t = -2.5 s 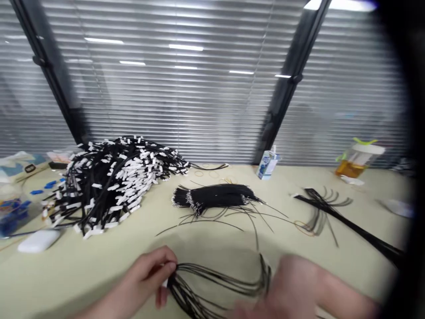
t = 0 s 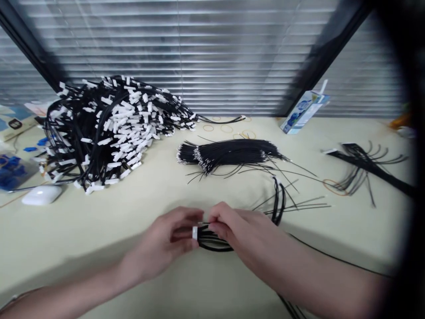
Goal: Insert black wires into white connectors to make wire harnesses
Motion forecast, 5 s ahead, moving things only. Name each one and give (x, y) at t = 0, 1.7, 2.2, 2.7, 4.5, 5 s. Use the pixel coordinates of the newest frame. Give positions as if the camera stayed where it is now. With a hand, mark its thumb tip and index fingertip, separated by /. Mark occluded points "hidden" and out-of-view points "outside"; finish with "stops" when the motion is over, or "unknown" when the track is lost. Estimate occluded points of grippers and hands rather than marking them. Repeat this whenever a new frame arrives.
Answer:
black wire harness with white connectors: (222, 241) (220, 233) (219, 235) (219, 236) (205, 202) (214, 222)
single black wire: (207, 222) hidden (210, 259) (207, 259) hidden hidden
left hand: (201, 238)/(206, 219) (198, 260)/(195, 241) (199, 265)/(194, 247) (200, 266)/(196, 247) (161, 212)/(159, 202) (184, 252)/(178, 231)

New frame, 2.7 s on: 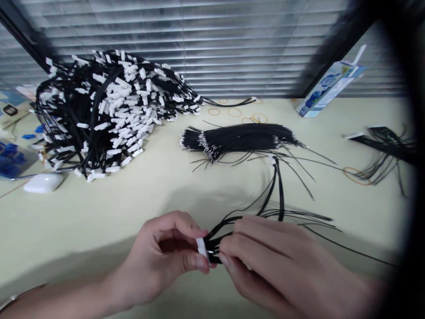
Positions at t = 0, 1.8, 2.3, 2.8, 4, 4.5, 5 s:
black wire harness with white connectors: (229, 229) (213, 192) (224, 214) (217, 216) (219, 215) (240, 212) (257, 242)
single black wire: hidden hidden (210, 253) hidden (200, 250) hidden hidden
left hand: (208, 261)/(204, 241) (164, 202)/(161, 191) (190, 246)/(183, 223) (189, 259)/(181, 233) (188, 260)/(182, 236) (192, 271)/(187, 245) (203, 266)/(195, 247)

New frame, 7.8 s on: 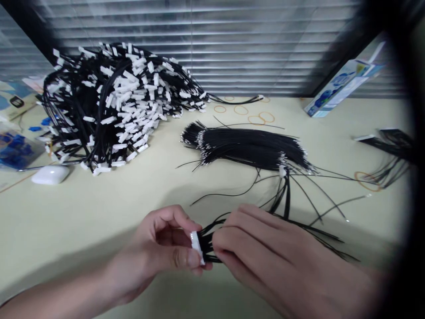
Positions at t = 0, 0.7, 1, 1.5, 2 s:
black wire harness with white connectors: (222, 225) (262, 261) (263, 261) (226, 250) (218, 238)
single black wire: hidden (284, 209) (280, 211) (224, 241) (215, 260)
right hand: (226, 257)/(223, 255) (279, 193)/(269, 190) (272, 186)/(268, 187) (241, 231)/(237, 235) (233, 256)/(224, 255)

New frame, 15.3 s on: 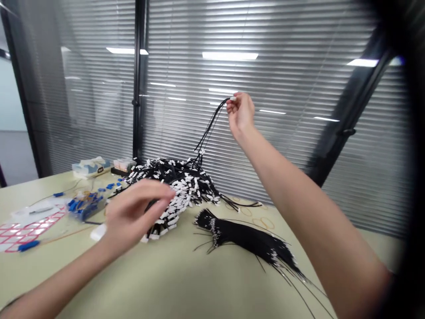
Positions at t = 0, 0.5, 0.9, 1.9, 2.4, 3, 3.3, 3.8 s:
black wire harness with white connectors: (209, 128) (197, 136) (222, 170) outside outside outside outside outside
single black wire: hidden hidden hidden hidden hidden hidden (315, 299) (246, 291)
right hand: (237, 96)/(234, 95) (225, 109)/(220, 110) (278, 146)/(273, 151) outside (275, 259)/(276, 259) (227, 226)/(230, 223) (252, 220)/(243, 219) (262, 300)/(250, 295)

